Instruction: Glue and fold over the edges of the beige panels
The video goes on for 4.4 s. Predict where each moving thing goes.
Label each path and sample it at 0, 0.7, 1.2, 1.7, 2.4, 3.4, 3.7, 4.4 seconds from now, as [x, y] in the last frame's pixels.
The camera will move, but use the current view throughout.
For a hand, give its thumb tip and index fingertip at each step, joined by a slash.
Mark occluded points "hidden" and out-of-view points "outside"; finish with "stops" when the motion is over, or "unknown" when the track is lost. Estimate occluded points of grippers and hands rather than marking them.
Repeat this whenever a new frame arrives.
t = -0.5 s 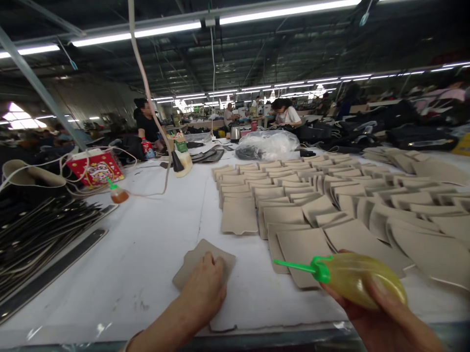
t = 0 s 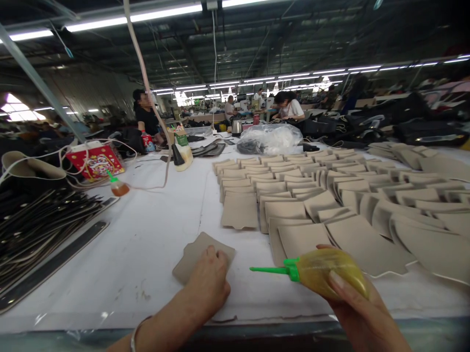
glue squeeze bottle with green nozzle: [325, 273] [301, 262] [282, 260] [286, 260] [288, 266] [280, 285] [279, 290] [283, 287]
beige panel with tab: [204, 264] [216, 265] stops
left hand: [219, 282]/[222, 267] [233, 264]/[246, 258] [232, 263]/[245, 260] [235, 265]/[246, 261] [235, 264]/[246, 260] [234, 264]/[243, 255] stops
right hand: [330, 267]/[323, 248] [297, 264]/[305, 239] [274, 263]/[281, 238] [277, 259]/[285, 238] [281, 263]/[287, 243] [277, 282]/[281, 257] [275, 289]/[280, 262] [278, 289]/[283, 262]

